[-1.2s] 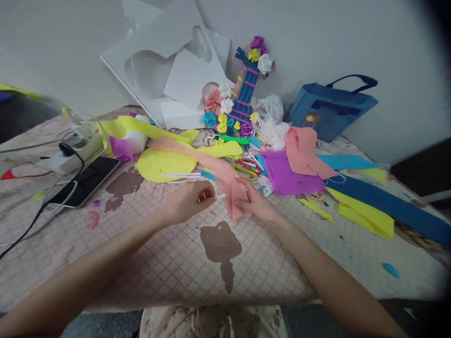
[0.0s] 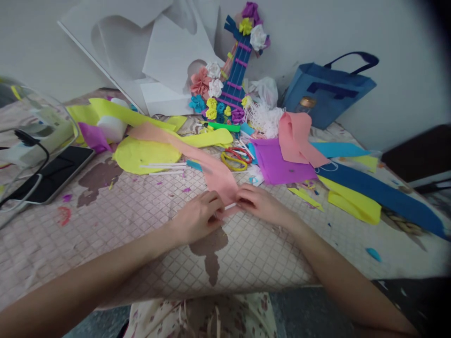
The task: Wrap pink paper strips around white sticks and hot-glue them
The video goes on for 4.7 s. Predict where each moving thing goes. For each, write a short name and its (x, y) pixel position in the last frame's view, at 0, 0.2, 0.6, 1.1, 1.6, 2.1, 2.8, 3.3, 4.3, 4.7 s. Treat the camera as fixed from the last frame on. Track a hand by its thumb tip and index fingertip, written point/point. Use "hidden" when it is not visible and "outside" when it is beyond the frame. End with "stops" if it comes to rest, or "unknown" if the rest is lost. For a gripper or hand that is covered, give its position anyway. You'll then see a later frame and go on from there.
long pink paper strip: (201, 159) (200, 158) (195, 154) (197, 149) (198, 158) (194, 159) (193, 157) (199, 161) stops
short white stick: (230, 206) (233, 204) (231, 206) (228, 209) (224, 211) (210, 211) (206, 204) (204, 217) stops
left hand: (223, 218)/(222, 215) (222, 215)/(222, 216) (211, 193)/(213, 189) (181, 225)/(176, 234) (182, 209)/(181, 214) (178, 211)/(177, 215) (182, 249)/(176, 248) (194, 220)/(198, 217) (197, 222)/(198, 223) (197, 217)/(196, 220)
right hand: (239, 204)/(239, 206) (238, 212)/(236, 205) (239, 190)/(236, 192) (247, 147)/(246, 153) (236, 207)/(231, 208) (219, 210)/(216, 212) (219, 203)/(213, 203) (213, 223)/(209, 215) (211, 225)/(213, 225) (211, 222)/(212, 224)

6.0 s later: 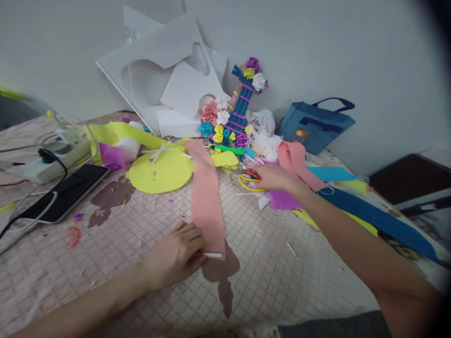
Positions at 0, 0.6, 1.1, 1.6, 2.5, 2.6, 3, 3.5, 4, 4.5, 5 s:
long pink paper strip: (205, 188) (205, 189) (212, 183) (214, 181) (214, 179) (214, 180) (215, 179) (212, 181) (214, 180) (212, 176) (211, 176)
short white stick: (212, 254) (208, 257) (201, 229) (202, 229) (202, 229) (202, 229) (198, 224) (199, 223) (199, 224) (206, 215) (197, 231)
red and yellow scissors: (250, 178) (282, 166) (276, 201) (262, 223) (235, 192) (236, 191) (235, 193) (233, 196) (250, 202) (234, 191) (229, 188)
left hand: (203, 253)/(201, 257) (199, 162)/(193, 157) (209, 148)/(212, 139) (197, 211)/(190, 212) (201, 203)/(195, 200) (201, 204)/(196, 203) (203, 193)/(198, 198) (204, 202)/(203, 192) (202, 202)/(207, 196) (185, 175)/(206, 187) (196, 184)/(203, 181)
right hand: (252, 184)/(254, 179) (268, 167)/(268, 172) (274, 209)/(261, 206) (257, 236)/(259, 233) (223, 197)/(229, 192) (225, 196)/(231, 192) (224, 199)/(231, 195) (222, 202)/(230, 200) (240, 209)/(245, 210) (223, 200)/(232, 196) (214, 199)/(224, 193)

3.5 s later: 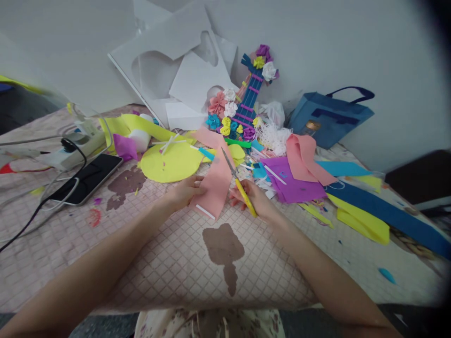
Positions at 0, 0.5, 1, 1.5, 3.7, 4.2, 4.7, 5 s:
short white stick: (206, 211) (206, 211) (212, 203) (203, 217) stops
red and yellow scissors: (240, 186) (256, 192) (241, 181) (235, 178) (241, 182) (248, 195) (255, 210) (260, 219)
left hand: (211, 191)/(210, 182) (209, 190)/(214, 185) (193, 165)/(213, 177) (204, 173)/(210, 172) (207, 191)/(210, 175) (206, 192)/(211, 185) (207, 193)/(212, 184) (209, 197)/(214, 187)
right hand: (229, 192)/(236, 190) (246, 198)/(251, 200) (229, 190)/(238, 186) (221, 188)/(230, 183) (226, 189)/(233, 187) unknown

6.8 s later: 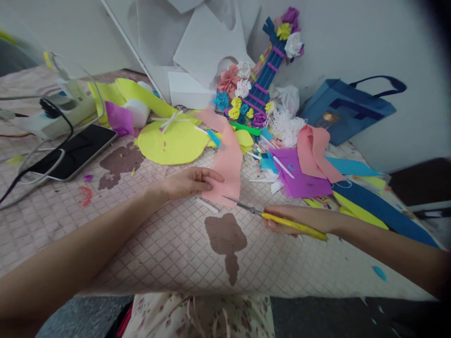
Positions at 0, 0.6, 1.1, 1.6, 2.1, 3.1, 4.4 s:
left hand: (214, 190)/(223, 182) (215, 190)/(223, 182) (217, 186)/(223, 182) (217, 180)/(223, 183) (220, 187)/(226, 187) (218, 191)/(225, 186) (218, 193)/(224, 187)
right hand: (267, 229)/(274, 230) (264, 231)/(275, 230) (263, 233)/(274, 232) (268, 231)/(272, 232) (265, 231)/(269, 232) (266, 232)/(269, 231) (256, 230)/(266, 227)

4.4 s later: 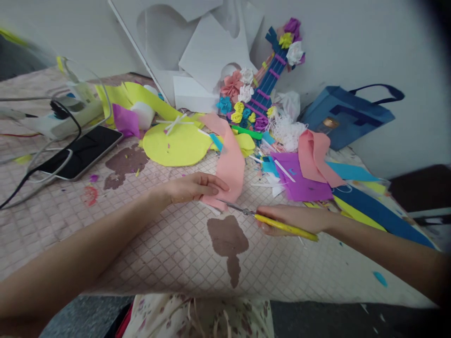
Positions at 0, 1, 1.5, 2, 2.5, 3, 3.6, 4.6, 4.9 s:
red and yellow scissors: (261, 218) (255, 211) (252, 210) (250, 210) (250, 213) (251, 213) (248, 211) stops
left hand: (222, 195)/(227, 190) (211, 184)/(218, 175) (211, 184)/(218, 176) (210, 185)/(218, 178) (212, 184)/(219, 179) (214, 186)/(220, 187) (214, 184)/(221, 187) (214, 185)/(222, 189) (214, 188)/(222, 190)
right hand: (259, 232)/(268, 230) (250, 223)/(253, 226) (247, 223)/(254, 225) (247, 223)/(257, 224) (248, 224)/(259, 227) (249, 223)/(254, 229) (244, 220)/(249, 225) (242, 223)/(251, 226) (242, 224)/(251, 227)

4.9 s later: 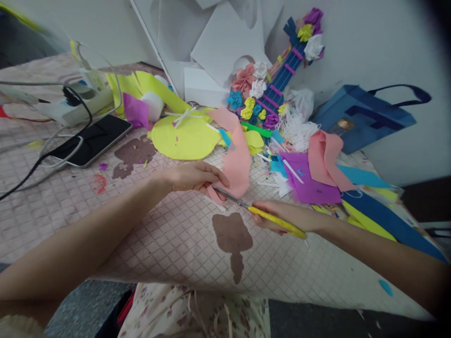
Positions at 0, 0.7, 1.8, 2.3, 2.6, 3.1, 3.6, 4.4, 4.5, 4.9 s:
long pink paper strip: (238, 153) (239, 153) (241, 148) (242, 148) (241, 149) (243, 148) (242, 145) (241, 146) (241, 145) (244, 136)
red and yellow scissors: (255, 210) (252, 212) (271, 203) stops
small pink paper strip: hidden hidden hidden (299, 136) (293, 134) (260, 169) stops
small pink paper piece: hidden hidden hidden hidden hidden hidden (299, 138) (276, 143) (277, 143) (295, 129)
left hand: (222, 183)/(230, 186) (220, 182)/(228, 184) (220, 167)/(222, 169) (222, 170)/(223, 170) (222, 172)/(223, 170) (225, 172)/(224, 169) (221, 163)/(220, 163) (216, 160)/(216, 161) (217, 160)/(216, 160) (220, 135)/(218, 137)
right hand: (250, 222)/(258, 225) (246, 221)/(255, 221) (286, 143)/(288, 139) (300, 132)/(302, 134) (289, 141)/(291, 142) (284, 143)/(280, 146) (303, 135)/(298, 139) (283, 142)/(284, 139) (289, 140)/(287, 140) (306, 132)/(303, 134)

